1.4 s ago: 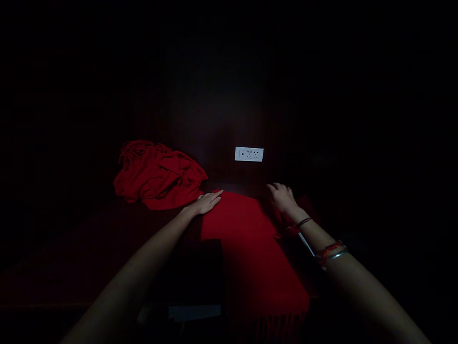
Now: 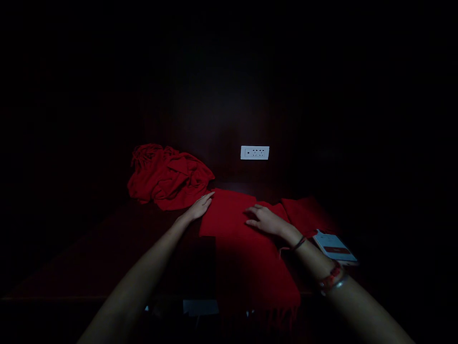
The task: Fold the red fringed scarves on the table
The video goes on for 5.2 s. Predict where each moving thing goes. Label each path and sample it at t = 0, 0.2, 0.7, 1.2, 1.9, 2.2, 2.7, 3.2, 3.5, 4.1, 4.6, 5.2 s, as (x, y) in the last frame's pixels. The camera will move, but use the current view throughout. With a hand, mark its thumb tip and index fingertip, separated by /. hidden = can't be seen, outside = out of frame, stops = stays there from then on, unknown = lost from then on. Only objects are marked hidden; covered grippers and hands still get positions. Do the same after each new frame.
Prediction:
left hand: (212, 200)/(215, 193) (215, 199)/(218, 195) (214, 198)/(219, 195) (207, 204)/(217, 193) (206, 205)/(217, 194) (215, 206)/(217, 198) (218, 210)/(217, 199) (221, 214)/(218, 199) (224, 218)/(226, 204) (218, 206)/(222, 199) (218, 207)/(222, 200) (227, 218)/(227, 201)
right hand: (246, 223)/(244, 212) (246, 239)/(242, 235) (269, 240)/(261, 235) (220, 231)/(217, 226) (218, 239)/(209, 229) (238, 229)/(232, 214) (269, 202)/(270, 206) (262, 205)/(261, 197) (248, 234)/(244, 218) (227, 239)/(226, 239) (230, 246)/(225, 243) (273, 204)/(274, 205)

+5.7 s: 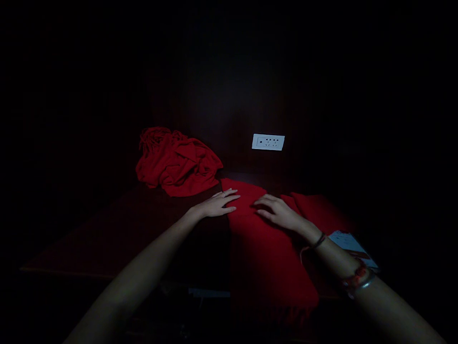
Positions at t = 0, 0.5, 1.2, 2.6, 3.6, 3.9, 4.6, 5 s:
red fringed scarf: (265, 244) (261, 244) (263, 243) (257, 242) stops
left hand: (235, 210)/(239, 198) (231, 205)/(238, 200) (242, 217)/(243, 202) (223, 208)/(226, 195) (223, 202)/(227, 195) (223, 202)/(227, 195) (223, 217)/(224, 197) (225, 219)/(225, 192)
right hand: (260, 211)/(254, 205) (229, 237)/(228, 237) (262, 214)/(262, 203) (230, 229)/(226, 227) (227, 229)/(220, 227) (223, 234)/(222, 235) (235, 236)/(224, 227) (249, 213)/(244, 198)

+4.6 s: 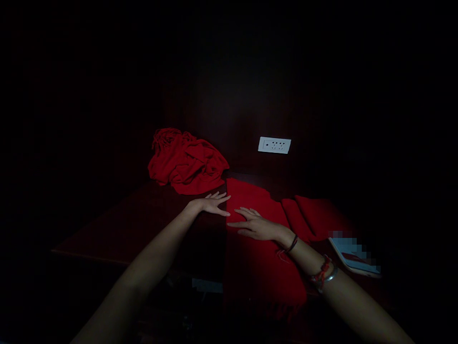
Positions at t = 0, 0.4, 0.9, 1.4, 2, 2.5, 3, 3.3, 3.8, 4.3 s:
red fringed scarf: (260, 241) (260, 240) (260, 242) (259, 242) (260, 243) (257, 243) (249, 241) stops
left hand: (229, 216)/(230, 197) (230, 218)/(231, 193) (237, 222)/(236, 199) (238, 203)/(238, 193) (237, 204)/(237, 194) (241, 224)/(244, 201) (237, 213)/(239, 197) (238, 215)/(239, 200) (241, 219)/(240, 200) (240, 221)/(236, 198)
right hand: (239, 234)/(229, 226) (254, 213)/(250, 199) (257, 217)/(258, 201) (270, 200)/(270, 200) (271, 200)/(272, 198) (263, 202)/(260, 196) (252, 220)/(248, 208) (254, 231)/(246, 219) (249, 219)/(249, 204) (247, 212)/(246, 202)

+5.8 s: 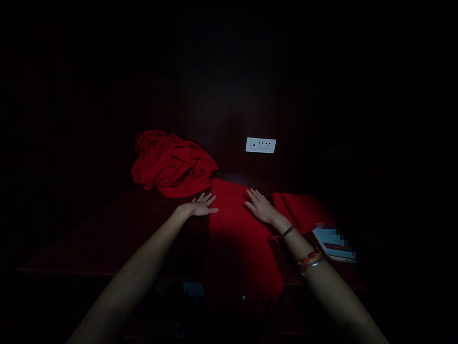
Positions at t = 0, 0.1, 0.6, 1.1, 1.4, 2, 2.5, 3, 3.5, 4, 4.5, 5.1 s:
right hand: (245, 206)/(246, 194) (232, 215)/(231, 201) (231, 218)/(226, 206) (236, 211)/(236, 199) (240, 210)/(241, 201) unknown

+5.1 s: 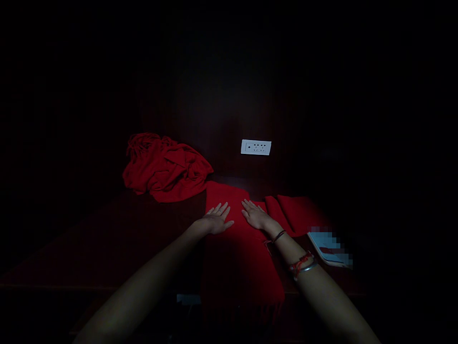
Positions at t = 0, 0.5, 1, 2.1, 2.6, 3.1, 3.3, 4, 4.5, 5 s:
red fringed scarf: (238, 244) (238, 245) (238, 243) (238, 245) (233, 244) (234, 244) (234, 243) (222, 244) (210, 248) (205, 247)
left hand: (235, 223)/(230, 209) (233, 240)/(229, 211) (234, 236)/(242, 234) (235, 231)/(232, 233) (231, 229)/(229, 231) (244, 233)/(245, 234) (244, 235)/(244, 237) (246, 225)/(248, 216) (231, 236)/(227, 217) (229, 235)/(228, 216)
right hand: (240, 210)/(241, 202) (245, 233)/(244, 207) unknown

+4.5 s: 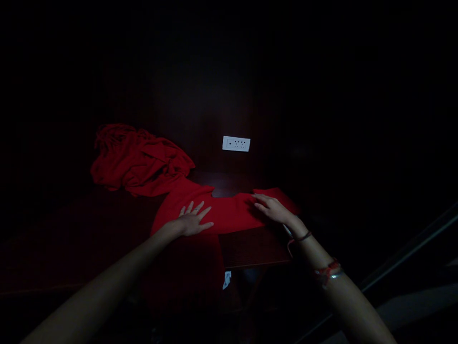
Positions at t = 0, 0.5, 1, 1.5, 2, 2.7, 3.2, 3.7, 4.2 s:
red fringed scarf: (192, 237) (187, 238) (205, 234) (206, 236) (208, 234) (220, 230) (223, 222) stops
left hand: (212, 225)/(209, 208) (211, 224)/(209, 208) (211, 201)/(208, 192) unknown
right hand: (254, 208)/(248, 198) (270, 198)/(266, 196) (233, 201)/(233, 196) (230, 196)/(229, 189) (211, 189)/(213, 188) (205, 182)/(206, 183) (203, 179)/(204, 181) (207, 171)/(207, 173) (209, 171)/(205, 168)

